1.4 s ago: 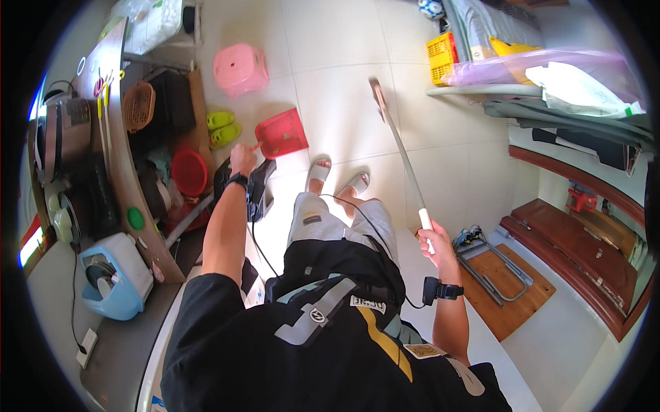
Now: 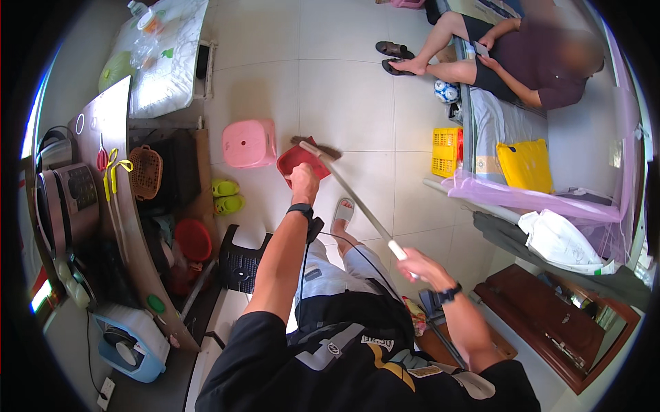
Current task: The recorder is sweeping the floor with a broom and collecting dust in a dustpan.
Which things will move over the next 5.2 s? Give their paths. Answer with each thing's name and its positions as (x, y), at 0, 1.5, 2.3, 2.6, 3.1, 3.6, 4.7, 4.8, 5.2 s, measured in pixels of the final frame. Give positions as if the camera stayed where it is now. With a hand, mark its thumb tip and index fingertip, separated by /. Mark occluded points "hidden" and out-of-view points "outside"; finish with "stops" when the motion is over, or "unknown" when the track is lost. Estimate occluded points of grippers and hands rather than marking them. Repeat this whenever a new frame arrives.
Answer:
long-handled broom: (351, 195) (384, 167) (311, 239) (364, 208) (303, 246) (402, 241) (412, 237) (400, 235) (423, 228)
red dustpan with handle: (299, 162) (280, 194) (251, 221) (251, 216) (261, 219) (313, 203) (346, 181) (337, 181) (327, 179)
left hand: (309, 173)/(310, 172) (260, 229)/(263, 224) (234, 250)/(236, 245) (236, 245)/(238, 240) (241, 241)/(244, 241) (273, 223)/(276, 220) (328, 189)/(324, 189) (316, 189)/(312, 188) (293, 194)/(297, 192)
right hand: (400, 266)/(400, 265) (413, 238)/(414, 235) (383, 298)/(386, 296) (398, 281)/(403, 278) (366, 303)/(370, 301) (401, 303)/(404, 301) (422, 290)/(419, 279) (424, 299)/(420, 284) (423, 296)/(424, 286)

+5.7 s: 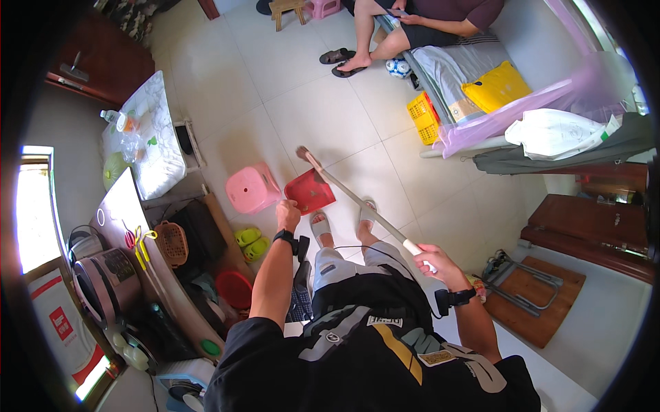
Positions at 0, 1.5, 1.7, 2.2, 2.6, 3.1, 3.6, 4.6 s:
long-handled broom: (358, 201) (313, 51) (298, 33) (297, 3) (281, 6) outside outside outside
red dustpan with handle: (308, 193) (251, 58) (245, 50) (233, 31) (229, 14) (217, 25) (220, 21) (212, 23)
left hand: (295, 206)/(296, 203) (203, 92)/(201, 96) (195, 77)/(194, 80) (192, 44)/(194, 46) (193, 27)/(195, 29) (190, 37)/(192, 38) (192, 33)/(194, 33) (184, 32)/(186, 32)
right hand: (415, 260)/(411, 253) (341, 77)/(341, 80) (316, 58)/(317, 61) (306, 22)/(308, 24) (290, 17)/(292, 21) outside (244, 2)/(246, 6) (238, 9)/(239, 12)

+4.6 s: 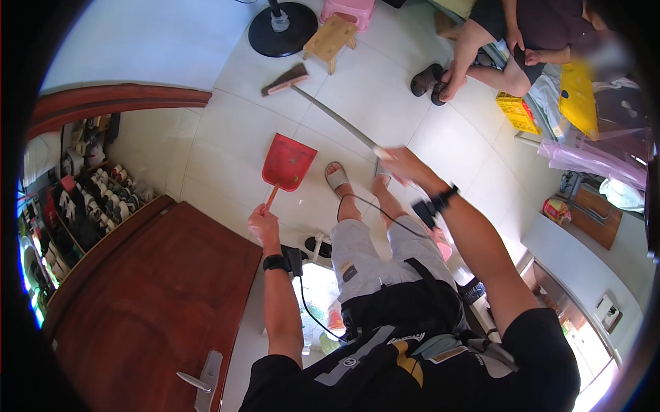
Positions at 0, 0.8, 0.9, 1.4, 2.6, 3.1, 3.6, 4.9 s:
long-handled broom: (332, 115) (340, 121) (369, 149) (432, 156) (335, 194) (249, 135) (308, 226) (471, 201)
red dustpan with handle: (287, 163) (291, 166) (284, 167) (312, 147) (277, 183) (263, 205) (260, 213) (322, 158)
left hand: (265, 210)/(263, 204) (261, 214)/(261, 212) (259, 215)/(260, 213) (283, 178)/(284, 173) (247, 231)/(247, 227) (251, 259)/(249, 256) (246, 261)/(244, 257) (289, 176)/(287, 168)
right hand: (386, 162)/(385, 163) (392, 171)/(388, 169) (425, 206)/(421, 196) (457, 217)/(453, 218) (407, 236)/(403, 238) (305, 163)/(310, 161) (388, 247)/(382, 237) (485, 256)/(482, 259)

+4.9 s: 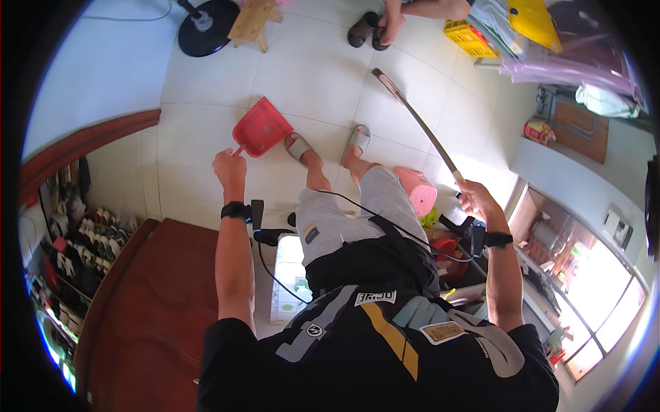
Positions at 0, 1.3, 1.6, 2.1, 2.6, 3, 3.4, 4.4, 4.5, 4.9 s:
long-handled broom: (425, 128) (469, 201) (439, 191) (467, 202) (484, 211) (493, 208) (509, 206) (550, 179) (552, 176) (544, 178)
red dustpan with handle: (261, 129) (401, 129) (400, 128) (374, 121) (387, 134) (431, 126) (473, 122) (510, 126) (513, 127) (519, 144)
left hand: (233, 156)/(231, 150) (369, 130)/(366, 128) (363, 122)/(361, 122) (326, 119)/(323, 111) (347, 119)/(340, 108) (406, 109)/(399, 100) (454, 115)/(447, 109) (504, 118)/(502, 120) (507, 121)/(505, 121) (514, 143)/(512, 144)
right hand: (458, 181)/(457, 186) (457, 240)/(457, 244) (437, 250)/(435, 254) (445, 254)/(443, 255) (459, 245)/(459, 246) (470, 241)/(470, 241) (491, 240)/(490, 241) (543, 201)/(541, 202) (545, 199)/(544, 200) (538, 203)/(537, 204)

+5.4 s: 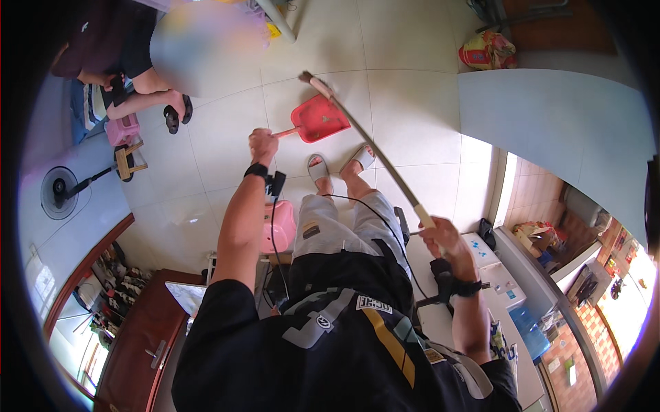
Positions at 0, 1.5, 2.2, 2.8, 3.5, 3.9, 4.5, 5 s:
long-handled broom: (372, 146) (276, 120) (378, 147) (314, 214) (417, 199) (487, 219) (482, 213) (476, 178)
red dustpan with handle: (319, 119) (268, 179) (265, 182) (267, 179) (292, 157) (368, 140) (413, 150) (401, 146)
left hand: (277, 135)/(277, 133) (260, 219)/(263, 221) (245, 222)/(246, 218) (245, 211)/(246, 207) (258, 184)/(262, 180) (316, 162)/(319, 160) (385, 161)/(385, 159) (345, 165)/(347, 162)
right hand: (425, 233)/(424, 230) (319, 170)/(327, 170) (414, 227)/(418, 225) (357, 262)/(362, 265) (414, 266)/(417, 268) (471, 255)/(473, 258) (476, 268)/(470, 272) (479, 251)/(480, 253)

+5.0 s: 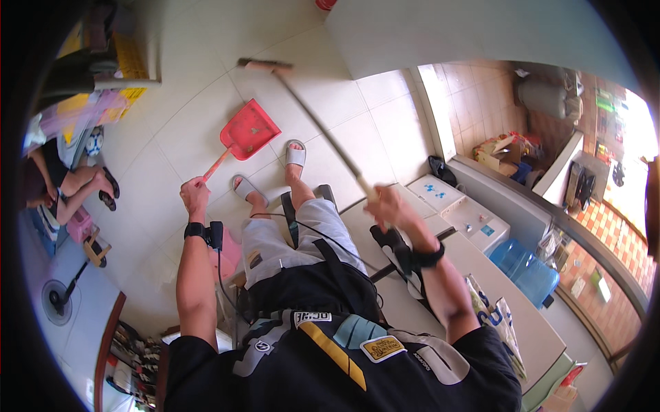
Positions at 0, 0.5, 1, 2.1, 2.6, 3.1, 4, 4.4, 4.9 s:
long-handled broom: (315, 121) (311, 128) (302, 113) (232, 65) outside outside outside (201, 46) (172, 43)
red dustpan with handle: (249, 131) (230, 147) (223, 151) (200, 132) (204, 77) (210, 57) (191, 100) (190, 115) (203, 156)
left hand: (200, 182)/(203, 178) (200, 190)/(201, 186) (191, 206)/(189, 203) (186, 195)/(185, 191) (183, 134)/(184, 133) (197, 93)/(199, 96) (199, 148)/(201, 150) (195, 158)/(196, 158) (226, 199)/(227, 198)
right hand: (367, 206)/(373, 207) (365, 197)/(370, 198) (364, 195)/(369, 195) (306, 133)/(313, 128) outside (335, 15)/(342, 16) outside outside (231, 17)/(237, 15)

